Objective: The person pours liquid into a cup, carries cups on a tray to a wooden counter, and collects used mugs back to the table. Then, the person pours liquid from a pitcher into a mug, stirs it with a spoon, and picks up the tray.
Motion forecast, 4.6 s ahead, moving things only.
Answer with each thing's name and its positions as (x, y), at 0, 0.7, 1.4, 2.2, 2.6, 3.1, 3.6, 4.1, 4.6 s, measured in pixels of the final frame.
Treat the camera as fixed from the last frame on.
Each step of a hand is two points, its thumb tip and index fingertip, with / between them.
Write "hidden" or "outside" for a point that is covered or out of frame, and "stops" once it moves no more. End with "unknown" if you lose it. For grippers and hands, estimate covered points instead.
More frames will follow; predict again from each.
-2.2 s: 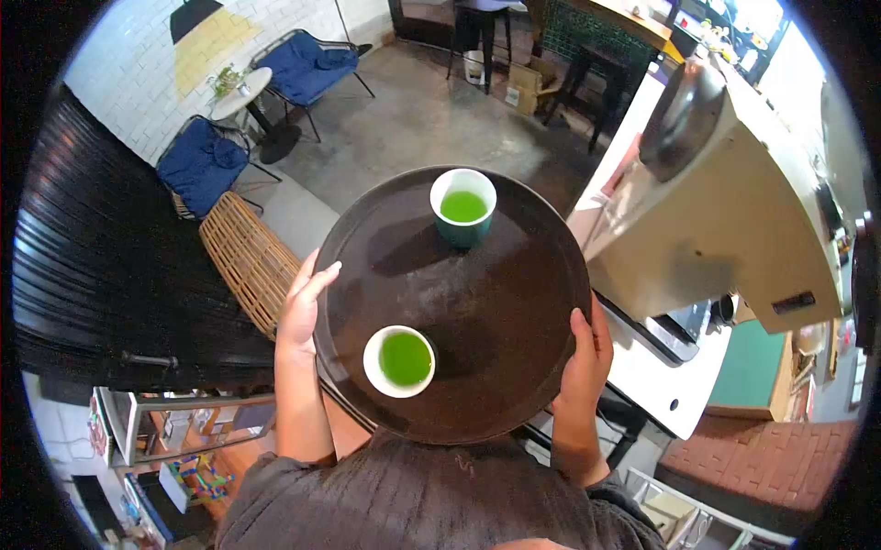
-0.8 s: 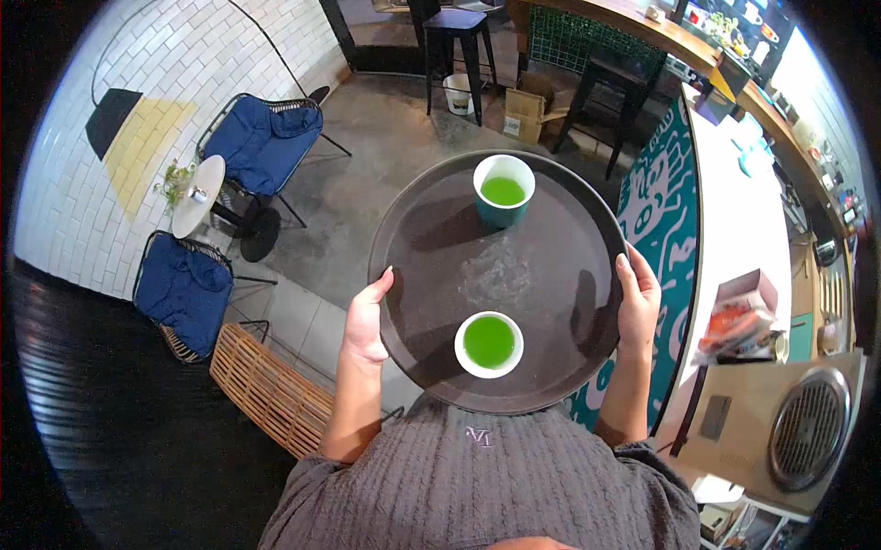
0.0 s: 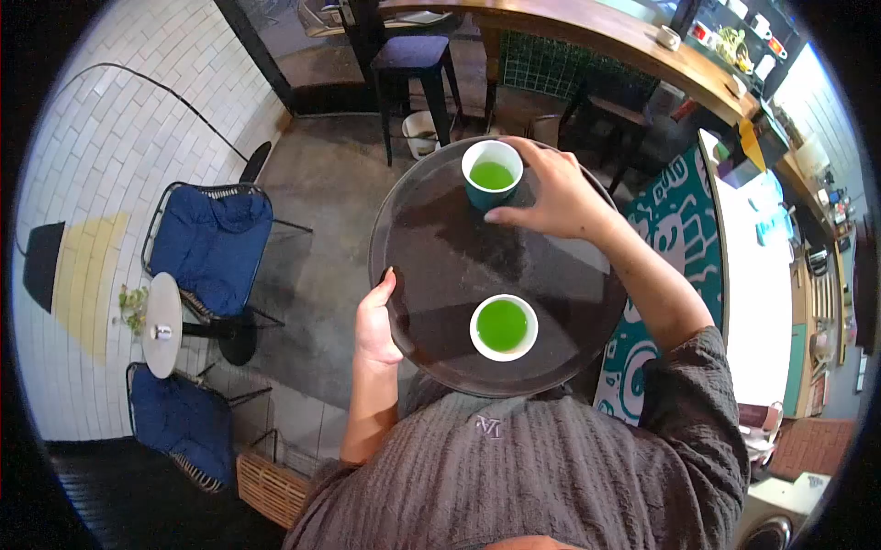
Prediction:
round dark serving tray: (498, 267) (428, 80) (392, 50) (376, 47) (394, 41) (417, 45) (442, 55) (481, 46) (485, 53)
teal paper cup: (491, 175) (421, 8) outside outside stops
teal paper cup: (504, 327) (436, 112) (398, 67) (386, 60) (406, 50) (414, 24) outside outside outside
left hand: (391, 271)/(423, 260) (357, 91)/(373, 88) (338, 62)/(347, 62) (325, 63)/(334, 63) (345, 55)/(355, 53) (359, 51)/(373, 50) (381, 56)/(395, 57) (427, 43)/(434, 45) (436, 51)/(443, 53)
right hand: (499, 211)/(509, 141) (418, 19)/(425, 5) outside outside (423, 18)/(399, 5) (413, 33)/(411, 20) outside outside outside

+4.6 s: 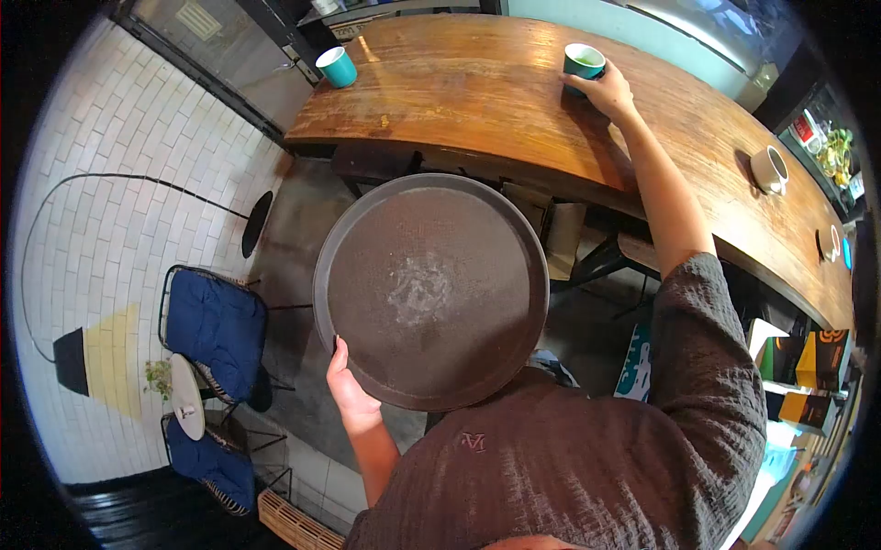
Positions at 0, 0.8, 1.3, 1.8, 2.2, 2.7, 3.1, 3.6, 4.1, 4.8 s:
round dark serving tray: (431, 291) (522, 312) (608, 326) (553, 343) (419, 376) (293, 377) (284, 332) (286, 315) (286, 320) (279, 368)
white mug with grayish interior: (769, 169) (769, 169) (769, 166) (746, 186) (509, 286) (345, 274) (364, 222) (409, 187) (401, 179) (295, 256)
left hand: (339, 338)/(357, 319) (413, 305)/(435, 294) (518, 350)/(529, 333) (469, 398)/(484, 374) (357, 431)/(365, 411) (257, 426)/(267, 412) (244, 378)/(254, 372) (245, 353)/(256, 349) (241, 356)/(254, 357) (249, 407)/(259, 397)
right hand: (563, 76)/(589, 58) (763, 195)/(774, 203) (775, 175)/(762, 175) (760, 206)/(748, 222) (555, 284)/(547, 307) (361, 275)/(364, 285) (368, 225)/(368, 232) (404, 201)/(411, 202) (401, 189)/(406, 191) (309, 254)/(314, 268)

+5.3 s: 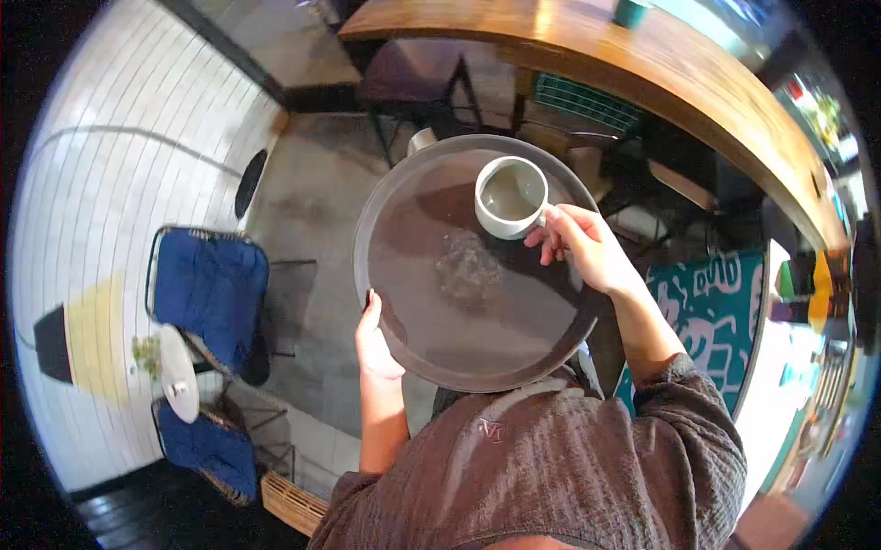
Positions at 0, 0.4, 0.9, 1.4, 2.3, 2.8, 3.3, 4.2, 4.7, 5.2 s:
round dark serving tray: (480, 263) (651, 272) (686, 210) (709, 158) (683, 150) (676, 152) (655, 159) (578, 123) (561, 142) (553, 139)
white mug with grayish interior: (511, 198) (724, 231) (730, 170) (729, 131) (683, 102) (661, 98) (626, 107) (543, 90) (534, 122) (528, 124)
white mug with cream interior: (837, 214) (837, 214) (837, 214) (813, 187) (810, 131) (762, 56) (681, 68) (601, 91) (613, 97) (603, 94)
left hand: (373, 294)/(392, 279) (568, 264)/(578, 254) unknown
right hand: (550, 210)/(533, 233) (739, 262)/(735, 258) (825, 221)/(815, 227) (815, 189)/(817, 207) (819, 134)/(813, 136) (791, 74)/(789, 81) (710, 68)/(708, 78) (604, 93)/(603, 99) (609, 105)/(612, 105) (601, 99)/(605, 102)

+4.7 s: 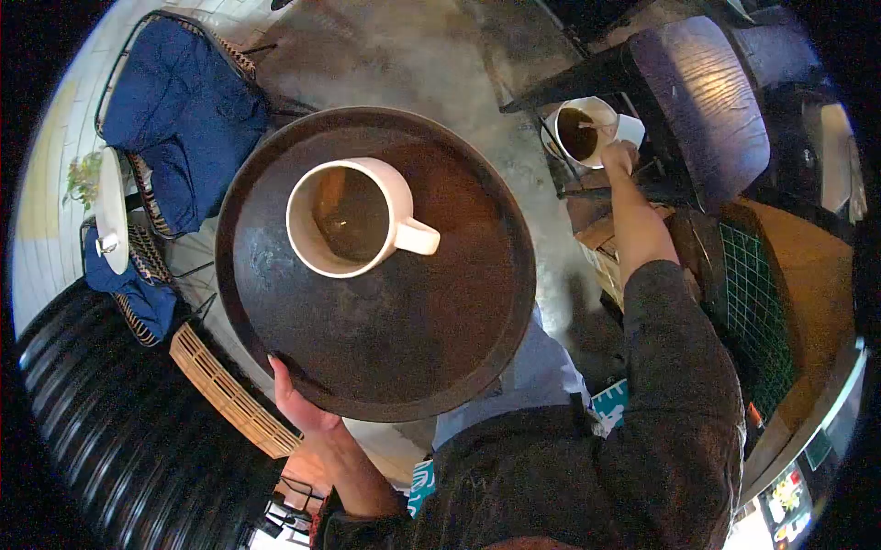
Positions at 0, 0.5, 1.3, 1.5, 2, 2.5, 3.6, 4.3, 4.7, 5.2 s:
round dark serving tray: (376, 264) (372, 250) (306, 274) (300, 291) (284, 351) (261, 465) (253, 535) outside outside outside
white mug with grayish interior: (350, 216) (349, 209) (261, 158) (246, 148) (179, 204) (172, 407) (229, 528) outside outside outside
white mug with cream interior: (622, 135) (611, 119) (584, 367) outside outside outside outside outside outside outside
left hand: (271, 356)/(288, 326) (270, 344)/(286, 315) (237, 374)/(247, 338) (232, 388)/(242, 351) (227, 439)/(231, 400) (258, 500)/(254, 475) outside outside outside outside
right hand: (603, 147)/(611, 147) (599, 130)/(606, 136) (666, 314)/(642, 350) (420, 487)/(464, 485) (363, 548)/(393, 517) (113, 341)/(148, 301) (208, 513)/(209, 500) (259, 547)/(262, 544) outside outside

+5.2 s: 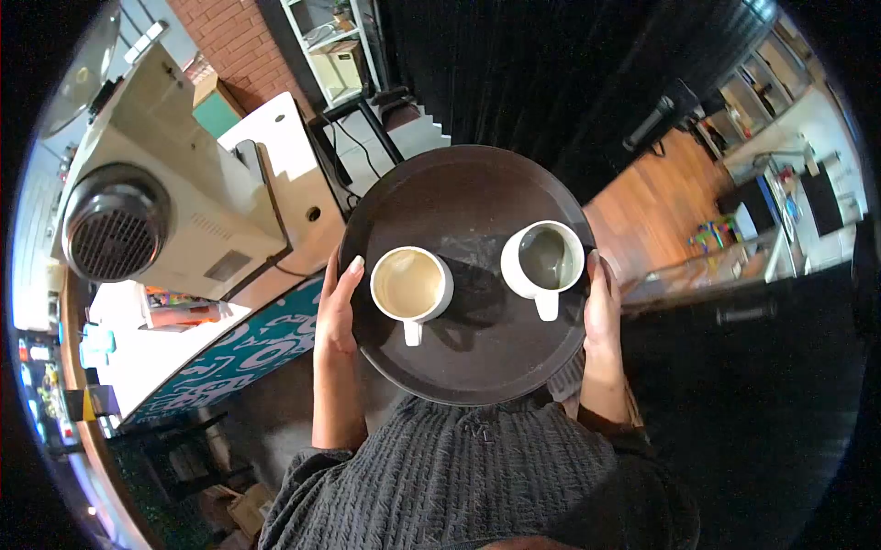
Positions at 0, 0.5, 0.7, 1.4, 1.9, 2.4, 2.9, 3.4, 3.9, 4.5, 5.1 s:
round dark serving tray: (467, 275) (462, 106) (438, 79) (368, 26) (335, 13) (293, 24) (247, 35) (203, 76) (149, 150) (131, 217) (145, 267)
white mug with grayish interior: (542, 260) (507, 57) (475, 33) outside outside outside (244, 8) (193, 51) (132, 127) (106, 211) (116, 269)
white mug with cream interior: (412, 285) (426, 94) (405, 69) (346, 15) (315, 5) (275, 22) (236, 28) (194, 73) (143, 146) (125, 199) (138, 251)
left hand: (358, 259)/(350, 239) (388, 94)/(364, 108) (373, 74)/(350, 89) (326, 16)/(306, 39) (297, 12)/(284, 32) (263, 28)/(249, 51) (227, 33)/(217, 59) (183, 78)/(180, 99) (136, 163)/(137, 169) (133, 196)/(134, 209) (152, 244)/(155, 257)
right hand: (597, 254)/(581, 248) (539, 50)/(529, 59) (499, 28)/(495, 35) outside outside outside (252, 0)/(250, 8) (198, 46)/(200, 52) (135, 124)/(137, 128) (102, 215)/(104, 221) (111, 274)/(112, 279)

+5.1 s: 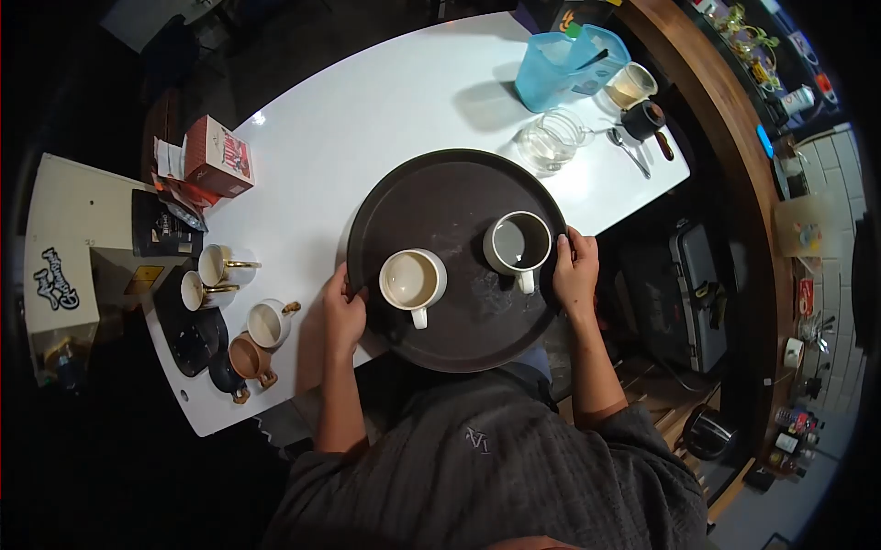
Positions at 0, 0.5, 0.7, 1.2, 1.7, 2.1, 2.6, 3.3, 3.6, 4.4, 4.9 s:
round dark serving tray: (457, 260) (438, 231) (434, 224) (436, 217) stops
white mug with grayish interior: (518, 243) (492, 198) (487, 189) (493, 180) (500, 181) (486, 185) (261, 226) (224, 240) (216, 238) stops
white mug with cream interior: (413, 279) (397, 248) (395, 240) (404, 234) (405, 237) (355, 302) (214, 386) (201, 340) (197, 349) (200, 373) (194, 347)
white mug with gold handle: (201, 290) (201, 290) (201, 290) (201, 290) (201, 290) (201, 290) (201, 290) (201, 290) (201, 290) (190, 288) (186, 265)
left hand: (363, 289)/(349, 260) (350, 270)/(333, 250) (351, 266)/(332, 251) (371, 268)/(359, 270) (409, 267)/(427, 273) (361, 346)/(381, 350) (214, 417)/(233, 412) (193, 358)/(208, 361) (191, 367)/(205, 368) (195, 393)/(210, 394) (189, 368)/(205, 370)
right hand: (563, 238)/(567, 229) (535, 189)/(537, 181) (531, 181)/(534, 169) (525, 189)/(524, 171) (504, 216)/(498, 217) (493, 200)/(492, 223) (297, 210)/(306, 232) (243, 226)/(255, 240) (237, 225)/(253, 229) (197, 303)/(179, 265) (188, 283)/(184, 237)

